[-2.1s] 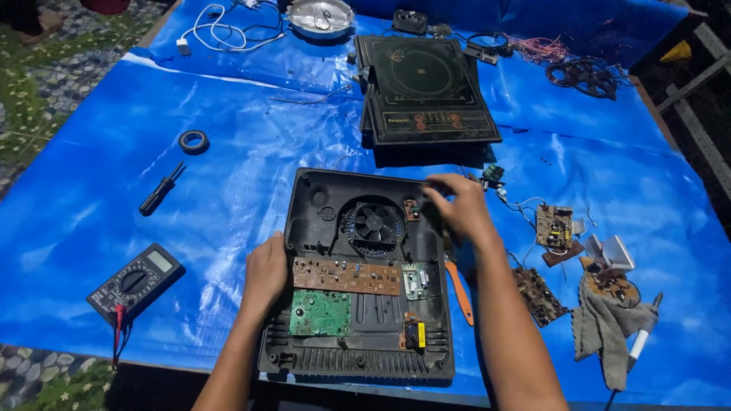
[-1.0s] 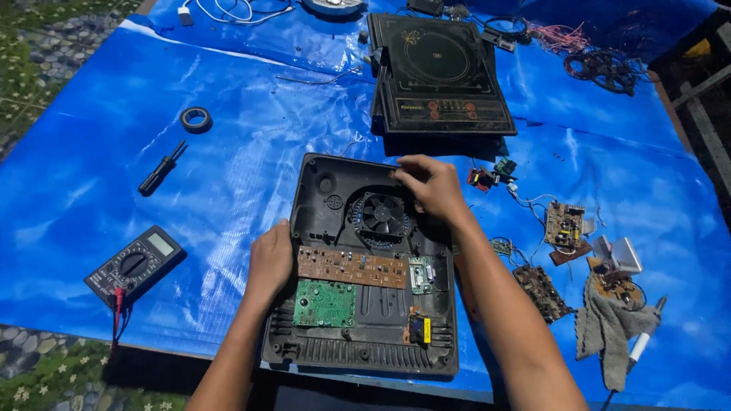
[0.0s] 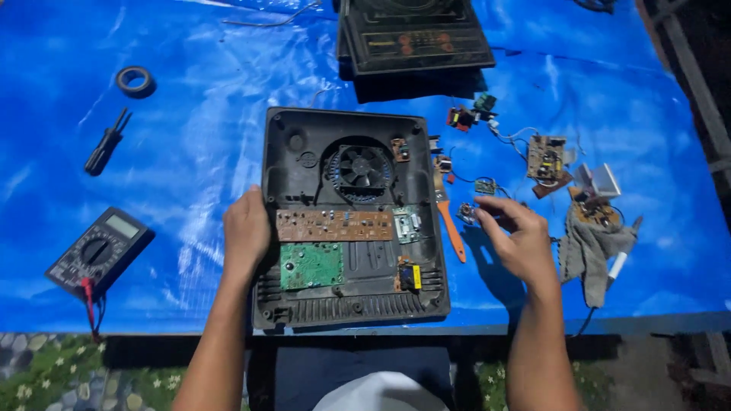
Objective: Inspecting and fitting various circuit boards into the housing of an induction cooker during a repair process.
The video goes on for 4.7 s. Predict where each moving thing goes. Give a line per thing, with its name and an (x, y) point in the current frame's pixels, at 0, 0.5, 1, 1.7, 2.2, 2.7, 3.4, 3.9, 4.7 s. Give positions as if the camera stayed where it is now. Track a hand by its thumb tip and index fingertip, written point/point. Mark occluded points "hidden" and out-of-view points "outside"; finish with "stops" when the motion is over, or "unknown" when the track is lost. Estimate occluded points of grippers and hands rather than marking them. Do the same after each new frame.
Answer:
small blue circuit board with knob: (467, 212) (467, 212) (478, 214) (315, 141) (295, 140) (293, 139) (293, 138) (299, 140) (299, 140)
right hand: (480, 213)/(475, 200) (478, 238)/(483, 220) (477, 224)/(484, 201) (320, 154)/(309, 128) (298, 142)/(292, 129) (296, 140)/(288, 126) (301, 146)/(294, 127) (348, 131)/(342, 112) (526, 238)/(530, 218)

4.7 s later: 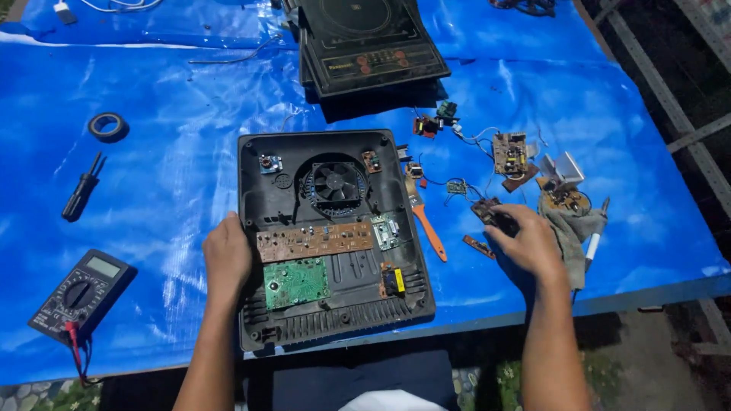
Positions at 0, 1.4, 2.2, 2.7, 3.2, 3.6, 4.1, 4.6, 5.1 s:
small green circuit board: (457, 187) (467, 184) (478, 179) (485, 185) (472, 199) (498, 197) (489, 204) (490, 206) (472, 222)
left hand: (231, 217)/(248, 232) (226, 216)/(238, 233) (227, 214)/(241, 231) (279, 223)/(250, 202) (461, 231)/(443, 221) (457, 236)/(457, 210) (477, 237)/(468, 219) (475, 247)/(469, 251) (463, 258)/(458, 260)
right hand: (492, 227)/(494, 208) (477, 182)/(469, 181) (483, 182)/(472, 176) (496, 194)/(474, 181) (488, 215)/(459, 193) (510, 210)/(484, 187) (501, 218)/(477, 195) (498, 218)/(480, 202) (470, 241)/(463, 220)

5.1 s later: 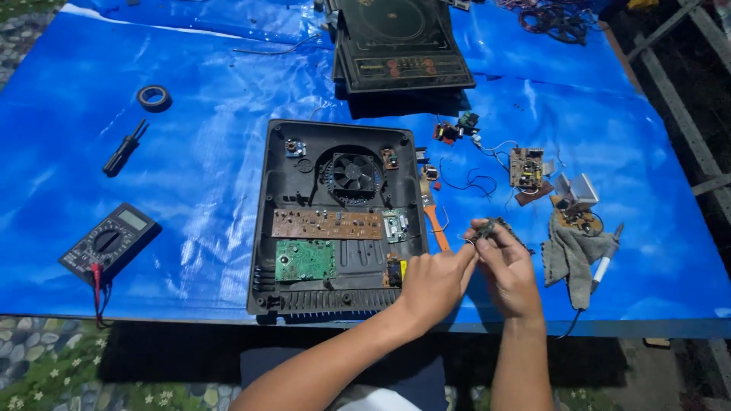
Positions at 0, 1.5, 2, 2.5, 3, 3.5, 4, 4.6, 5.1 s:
small green circuit board: (485, 229) (328, 163) (281, 163) (281, 165) (289, 146) (287, 164) stops
left hand: (473, 258)/(467, 260) (248, 228)/(258, 242) stops
right hand: (482, 244)/(477, 223) (339, 173)/(333, 154) (294, 168)/(289, 156) (296, 170)/(289, 158) (305, 154)/(298, 138) (300, 168)/(294, 155) stops

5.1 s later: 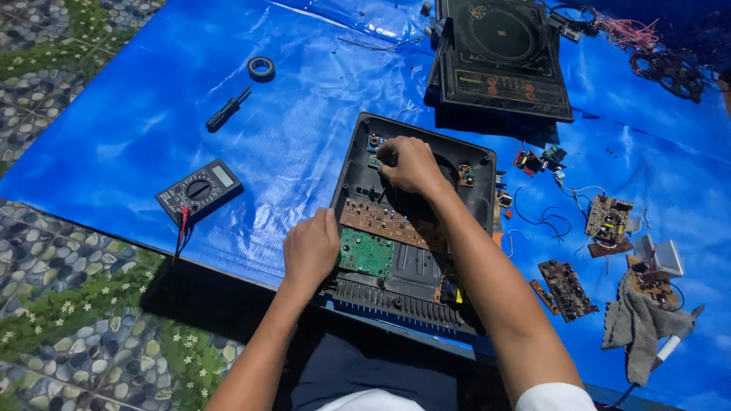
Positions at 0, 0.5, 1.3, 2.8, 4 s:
small green circuit board: (375, 162) (377, 161) (381, 163) (451, 252) (409, 282)
right hand: (385, 169)/(381, 156) (387, 162)/(385, 145) (404, 165)/(404, 147) (459, 261)/(460, 243) (418, 293)/(418, 281)

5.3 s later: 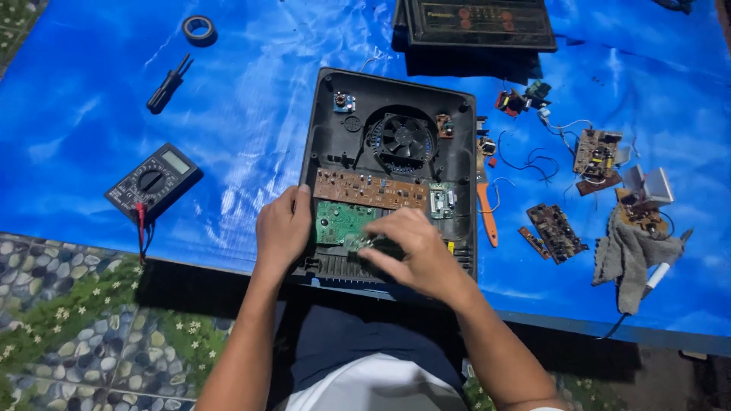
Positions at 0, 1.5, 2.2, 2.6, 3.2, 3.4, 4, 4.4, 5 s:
small green circuit board: (358, 242) (449, 156) stops
left hand: (300, 186)/(309, 214) (304, 186)/(312, 208) (302, 185)/(311, 208) (305, 186)/(310, 207) (300, 187)/(301, 220) (299, 188)/(298, 220) (297, 183)/(300, 221) (294, 183)/(297, 222) (296, 187)/(293, 213)
right hand: (363, 251)/(362, 233) (457, 164)/(457, 147) (454, 138)/(453, 119) (460, 158)/(462, 133) (563, 176)/(580, 153) (553, 184)/(561, 163) (614, 161)/(623, 154) (602, 176)/(617, 165) (571, 243)/(584, 225)

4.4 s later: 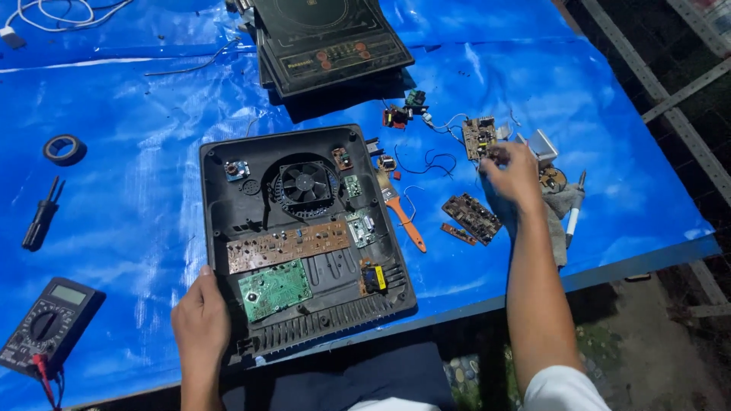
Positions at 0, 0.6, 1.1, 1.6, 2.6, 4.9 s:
narrow brown circuit board strip: (458, 233) (458, 233) (445, 240) (438, 245) (436, 251) (436, 251)
left hand: (205, 271)/(223, 307) (209, 274)/(218, 300) (210, 271)/(230, 293) (216, 271)/(234, 287) (195, 279)/(229, 299) (202, 278)/(218, 302)
right hand: (485, 162)/(493, 148) (480, 228)/(485, 209) (458, 249)/(455, 242) (449, 254)/(448, 242) (320, 256)/(303, 238) (579, 335)/(579, 321)

